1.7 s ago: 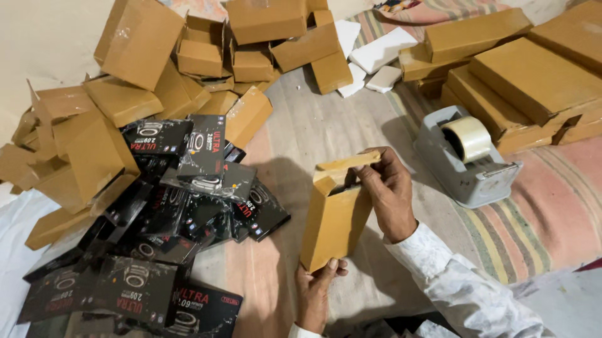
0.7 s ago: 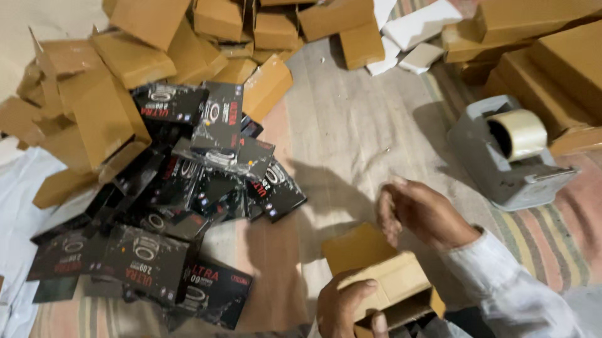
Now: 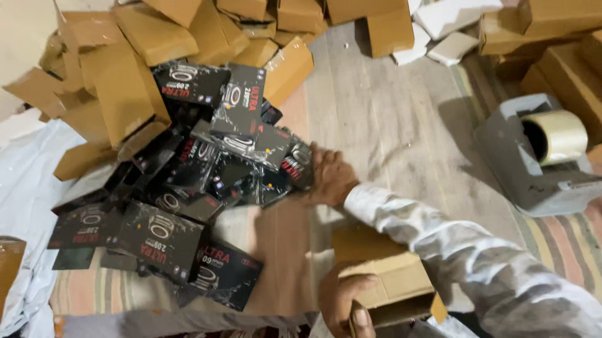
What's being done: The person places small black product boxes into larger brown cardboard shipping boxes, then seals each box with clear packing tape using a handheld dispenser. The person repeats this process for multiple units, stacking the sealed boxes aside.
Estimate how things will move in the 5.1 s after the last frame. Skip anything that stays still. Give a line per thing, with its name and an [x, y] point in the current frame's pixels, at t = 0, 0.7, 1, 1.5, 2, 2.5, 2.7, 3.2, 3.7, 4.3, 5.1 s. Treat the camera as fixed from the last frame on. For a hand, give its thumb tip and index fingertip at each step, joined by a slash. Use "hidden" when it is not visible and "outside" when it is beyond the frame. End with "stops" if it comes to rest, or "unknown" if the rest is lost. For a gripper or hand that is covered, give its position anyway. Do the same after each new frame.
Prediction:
flat brown cardboard shipping box: [386, 277] [399, 214] [401, 236] [381, 205] [372, 205] [380, 213] [380, 212] [379, 205] [445, 192] [430, 200] [433, 198]
black ULTRA smartwatch box: [299, 161] outside [514, 165] [399, 205] [380, 192] [396, 203] hidden hidden hidden hidden hidden
left hand: [359, 307]/[366, 279] [357, 242]/[375, 194] [365, 223]/[389, 186] [336, 203]/[338, 170] [350, 189]/[344, 181] [350, 187]/[320, 166] [344, 185]/[346, 172] [367, 203]/[350, 180] [482, 227]/[510, 173] [565, 215]/[501, 170] [549, 211]/[504, 174]
right hand: [298, 203]/[319, 143] [523, 194]/[514, 164] [445, 219]/[451, 185] [409, 230]/[439, 167] [392, 198]/[396, 188] [410, 178]/[400, 161] [407, 185]/[399, 173] [410, 208]/[397, 196] outside [594, 170]/outside outside

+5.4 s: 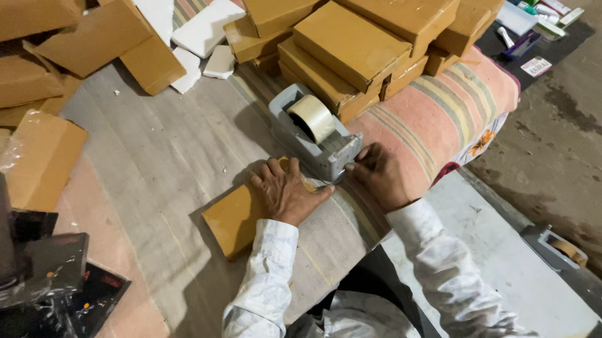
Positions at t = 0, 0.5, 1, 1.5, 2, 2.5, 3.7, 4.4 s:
flat brown cardboard shipping box: [249, 212] [223, 243] [222, 238] [201, 244] [164, 253] [161, 255] [167, 266] [204, 227]
left hand: [330, 193]/[292, 164] [283, 261]/[238, 208] [280, 260]/[233, 208] [246, 241]/[179, 207] [151, 237]/[118, 227] [156, 250]/[121, 250] [127, 262]/[124, 269] [185, 219]/[180, 220]
right hand: [351, 163]/[360, 156] [309, 230]/[308, 212] [269, 236]/[286, 199] [248, 260]/[255, 223] [185, 237]/[158, 200] [170, 231]/[168, 210] [204, 207]/[205, 206] [191, 220]/[207, 202]

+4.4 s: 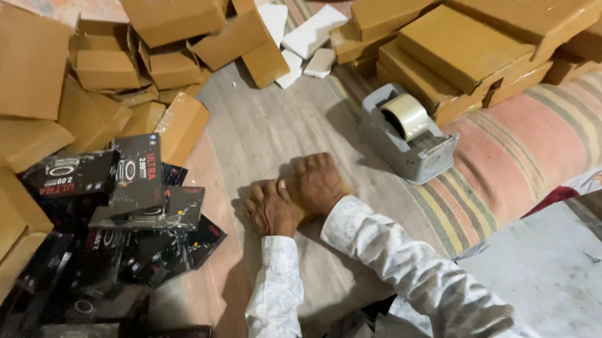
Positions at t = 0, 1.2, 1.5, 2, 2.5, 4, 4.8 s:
flat brown cardboard shipping box: [297, 195] [295, 200] [290, 187] [304, 196] [303, 201] [304, 185] [307, 182]
left hand: [284, 184]/[278, 186] [310, 240]/[277, 196] [292, 207]/[269, 194] [291, 178]/[283, 181] [315, 234]/[278, 209] [301, 174]/[279, 170] [301, 176]/[279, 172]
right hand: [289, 187]/[303, 175] [322, 229]/[309, 183] [318, 200]/[321, 175] [297, 193]/[304, 181] [313, 225]/[327, 184] [310, 166]/[328, 155] [319, 158]/[333, 152]

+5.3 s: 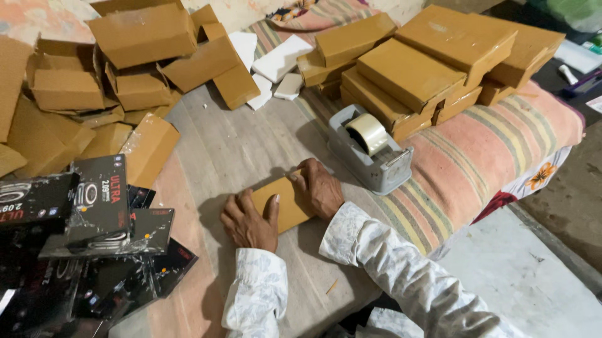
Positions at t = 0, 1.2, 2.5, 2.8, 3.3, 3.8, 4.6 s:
flat brown cardboard shipping box: [281, 203] [526, 109] [440, 140] stops
flat brown cardboard shipping box: [234, 82] [234, 82] [234, 82] [234, 82] [227, 74] [234, 148] [239, 256]
left hand: [277, 198]/[249, 191] [220, 210]/[229, 205] [243, 193]/[241, 196] [248, 177]/[250, 183] [233, 167]/[236, 175] [235, 179]/[236, 193] [228, 281]/[211, 261]
right hand: [293, 176]/[302, 167] [509, 153]/[528, 135] [378, 170]/[377, 156] [249, 159]/[258, 138] [223, 99]/[238, 58] [250, 173]/[247, 124] [292, 281]/[283, 218]

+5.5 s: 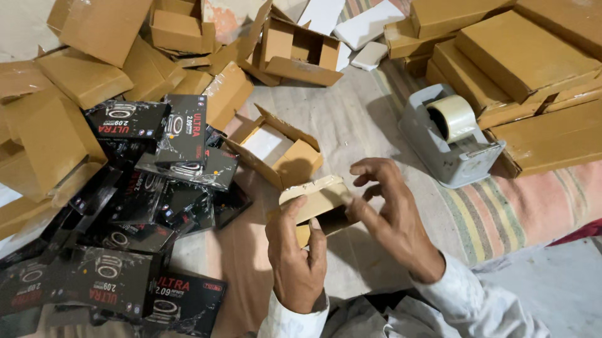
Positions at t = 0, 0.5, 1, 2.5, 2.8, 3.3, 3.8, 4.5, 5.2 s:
flat brown cardboard shipping box: [318, 212] [305, 228] [328, 269] [324, 227] [295, 218] [294, 208] [321, 217] stops
black ULTRA smartwatch box: [190, 168] [190, 168] [190, 168] [374, 199] [299, 218] [302, 211] [321, 205] hidden hidden
left hand: [315, 225]/[300, 198] [272, 243]/[288, 219] [331, 310]/[337, 295] [279, 242]/[312, 220] [244, 229]/[281, 204] [274, 224]/[273, 208] [289, 209]/[284, 184] [296, 209]/[299, 200] [295, 217]/[302, 211]
right hand: [347, 192]/[354, 169] [353, 217]/[341, 205] [281, 193]/[275, 202] [455, 177]/[437, 141] [334, 223]/[305, 171] [325, 218]/[332, 197] [353, 184]/[339, 168] [341, 194]/[335, 190] [349, 204]/[340, 202]

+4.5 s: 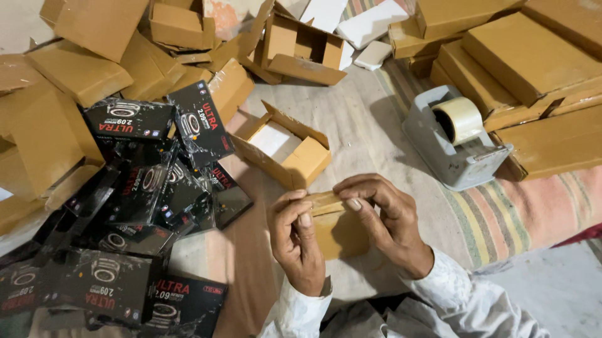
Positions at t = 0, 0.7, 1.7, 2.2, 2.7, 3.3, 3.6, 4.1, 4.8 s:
flat brown cardboard shipping box: [335, 225] [334, 226] [355, 200] [358, 203] [364, 203] [355, 215] [338, 227] [329, 229] [335, 194]
left hand: [304, 213]/[307, 203] [303, 221]/[309, 214] [458, 185]/[408, 156] [467, 170]/[407, 154] [470, 175]/[415, 160] [431, 213]/[414, 179] [399, 242]/[365, 192] [388, 240]/[353, 187] [367, 217]/[289, 169]
right hand: [352, 198]/[345, 193] [360, 209]/[350, 206] [503, 142]/[514, 136] [492, 136]/[503, 121] [509, 167]/[520, 157] [483, 183]/[498, 169] [456, 219]/[458, 195] [370, 217]/[374, 192] [373, 204]/[371, 168]

